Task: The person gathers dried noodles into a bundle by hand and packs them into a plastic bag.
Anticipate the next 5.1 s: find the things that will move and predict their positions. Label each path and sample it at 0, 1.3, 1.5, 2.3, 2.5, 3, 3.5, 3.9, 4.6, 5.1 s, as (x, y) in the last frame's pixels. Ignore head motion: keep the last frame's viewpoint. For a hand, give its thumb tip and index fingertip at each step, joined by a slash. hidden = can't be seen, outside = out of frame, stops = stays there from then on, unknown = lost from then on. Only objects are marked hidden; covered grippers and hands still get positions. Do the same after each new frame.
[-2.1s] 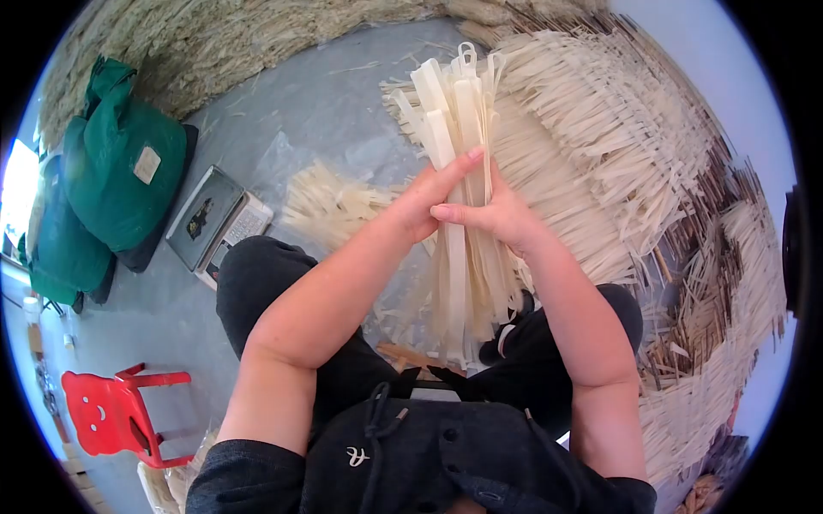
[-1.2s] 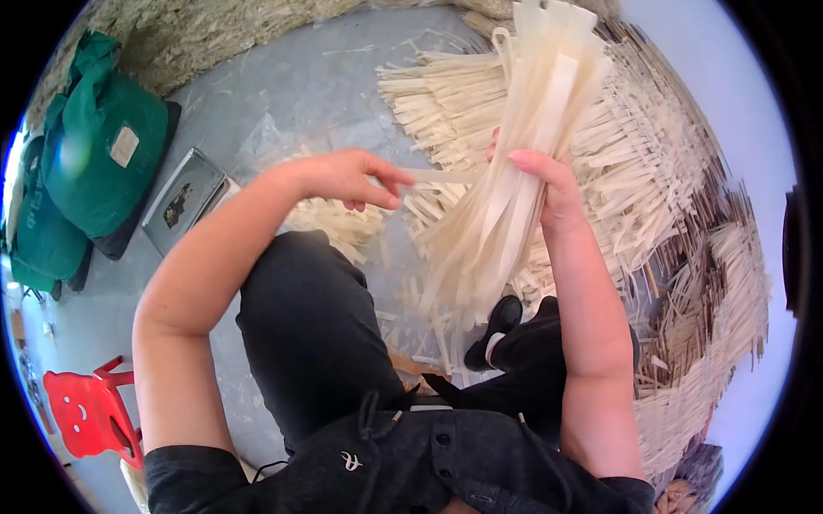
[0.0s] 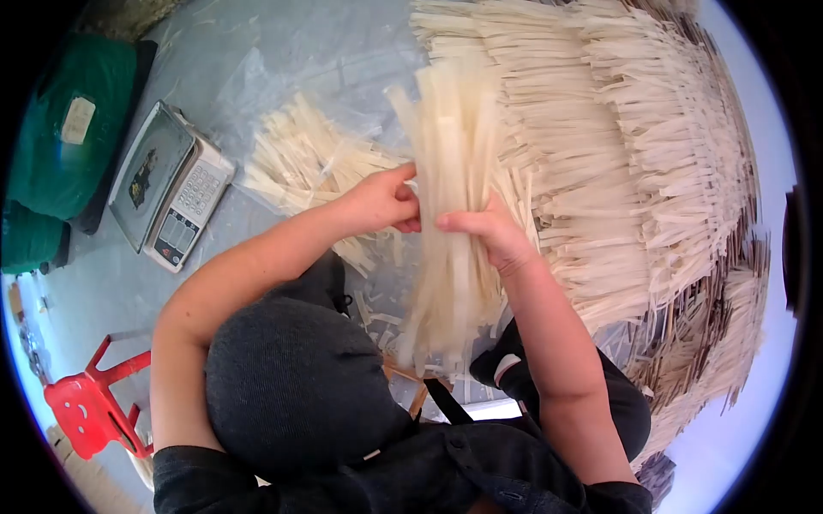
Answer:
bundle of dried flat noodles: (455, 206) (367, 183) (360, 179) (326, 156) (329, 149) hidden hidden hidden hidden hidden
clear plastic bag of noodles: (315, 164) (296, 145) (292, 140) (290, 137) (295, 153) (296, 172) (313, 184) (325, 182) (324, 186) (346, 189)
left hand: (425, 202)/(426, 183) (324, 156)/(320, 149) (323, 147)/(325, 146) (344, 168)/(345, 167) (328, 181)/(329, 178) (323, 206)/(324, 208) (271, 121)/(270, 129) (267, 117)/(265, 121) (244, 145)/(243, 150) (335, 143)/(343, 132)
right hand: (444, 220)/(437, 178) (395, 229)/(381, 177) (391, 208)/(370, 157) (303, 181)/(302, 160) (307, 200)/(302, 172) (420, 185)/(435, 163) (420, 180)/(427, 181) (434, 207)/(428, 213) (410, 183)/(422, 187) (533, 254)/(538, 239)

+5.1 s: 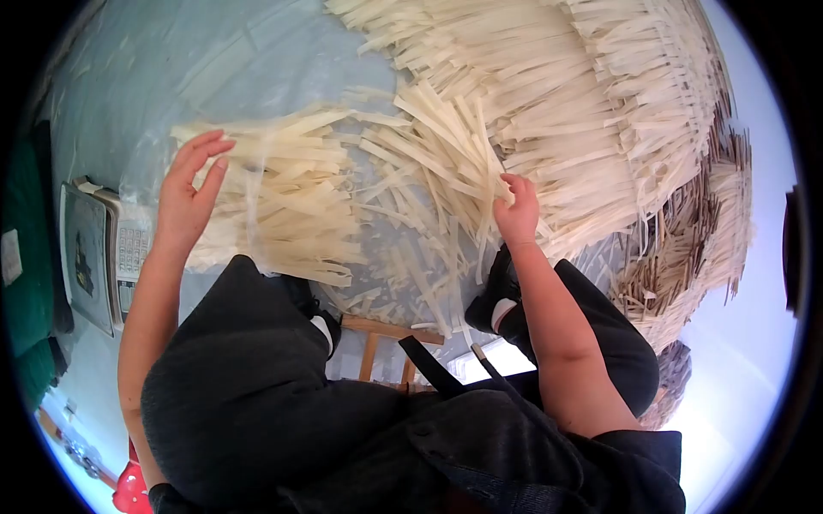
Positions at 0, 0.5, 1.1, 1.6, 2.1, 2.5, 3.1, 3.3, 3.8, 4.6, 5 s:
bundle of dried flat noodles: (457, 152) (457, 152) (457, 152) (457, 152) (444, 150) (432, 159) (427, 157) (433, 158) (444, 170) (443, 176) (453, 181)
left hand: (222, 164)/(228, 145) (288, 201)/(295, 187) (291, 204)/(300, 193) (285, 202)/(297, 191) (282, 202)/(294, 192) (284, 203)/(297, 192) (281, 192)/(295, 182) (301, 150)/(318, 140) (345, 106)/(338, 99) (439, 121)/(431, 116) (428, 115)/(412, 113)
right hand: (502, 195)/(505, 177) (485, 197)/(498, 182) (472, 201)/(480, 199) (468, 163)/(495, 126) (447, 180)/(469, 136) (426, 187)/(458, 142) (433, 193)/(451, 141) (443, 193)/(459, 143) (450, 201)/(472, 147) (447, 202)/(467, 149) (454, 203)/(474, 156)

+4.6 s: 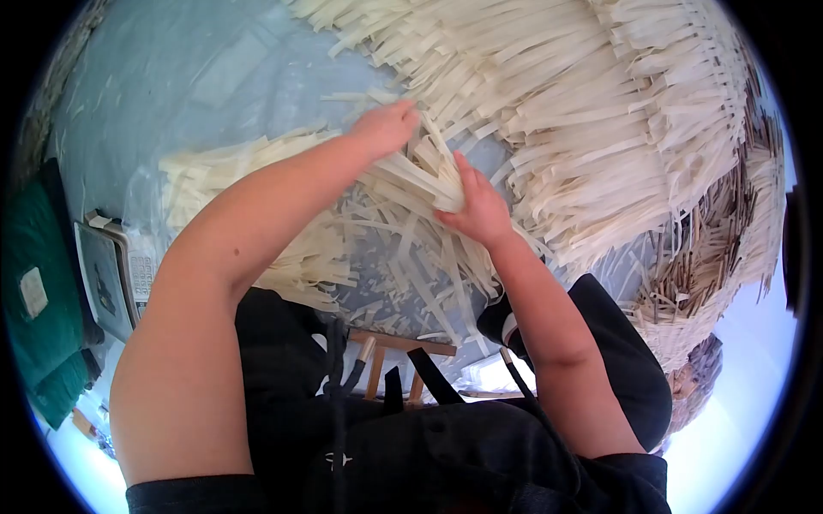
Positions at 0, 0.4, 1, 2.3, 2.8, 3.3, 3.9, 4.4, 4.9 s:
bundle of dried flat noodles: (440, 182) (453, 187) (454, 188) (440, 199) (446, 194) (425, 197) (277, 212) (289, 235) (255, 237)
clear plastic bag of noodles: (251, 206) (251, 206) (251, 206) (251, 206) (251, 206) (251, 206) (231, 228) (205, 234) (184, 239)
left hand: (424, 123)/(419, 115) (409, 118)/(396, 115) (404, 122)/(393, 118) (415, 230)/(422, 209) (427, 203)/(436, 185) (379, 223)/(395, 206) (229, 225)/(221, 215) (189, 225)/(192, 221) (191, 228)/(196, 219)
right hand: (442, 214)/(461, 151) (451, 215)/(472, 158) (450, 219)/(471, 158) (432, 227)/(468, 167) (433, 216)/(460, 164) (402, 222)/(432, 144) (299, 251)/(291, 166) (314, 259)/(294, 212) (266, 243)/(249, 213)

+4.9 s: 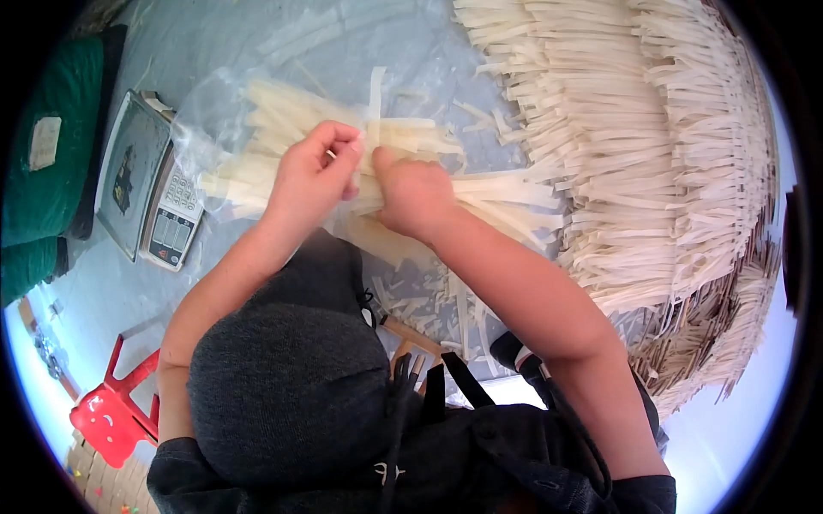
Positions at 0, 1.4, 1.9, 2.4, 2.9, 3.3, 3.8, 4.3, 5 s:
clear plastic bag of noodles: (309, 157) (310, 153) (344, 162) (349, 160) (362, 167) stops
left hand: (359, 148)/(361, 143) (385, 148)/(391, 138) (204, 167)/(203, 167) (210, 125)/(207, 134) (230, 86)/(238, 88) (229, 98)/(237, 98) (208, 143)/(217, 143) (230, 143)/(232, 141) (399, 221)/(431, 204)
right hand: (396, 201)/(390, 166) (439, 116)/(453, 105) (531, 157)/(526, 158) (544, 150)/(539, 154) (517, 143)/(509, 148) (510, 112)/(500, 121) (532, 146)/(521, 148) (520, 191)/(503, 192) (458, 272)/(458, 257)

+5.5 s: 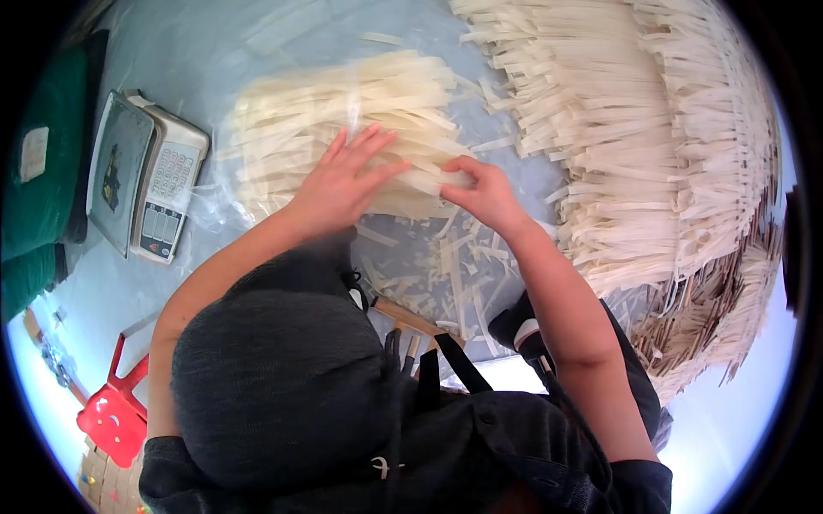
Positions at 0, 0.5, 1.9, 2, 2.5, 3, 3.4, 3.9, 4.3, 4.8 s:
clear plastic bag of noodles: (341, 135) (341, 135) (341, 135) (338, 141) (342, 134) (339, 117) stops
left hand: (360, 183)/(407, 162) (357, 178)/(374, 142) (204, 170)/(213, 165) (231, 166)/(240, 163) (214, 167)/(244, 167) (228, 145)/(230, 141) (230, 103)/(223, 82) (235, 72)/(235, 65) (234, 76)/(231, 67) (656, 512)/(636, 485)
right hand: (442, 189)/(449, 172) (529, 172)/(521, 154) (499, 152)/(492, 152) (465, 136)/(456, 132) (472, 126)/(456, 131) (465, 128)/(442, 133) (493, 95)/(479, 103) (421, 62)/(418, 64) (419, 70)/(421, 68) (619, 252)/(612, 237)

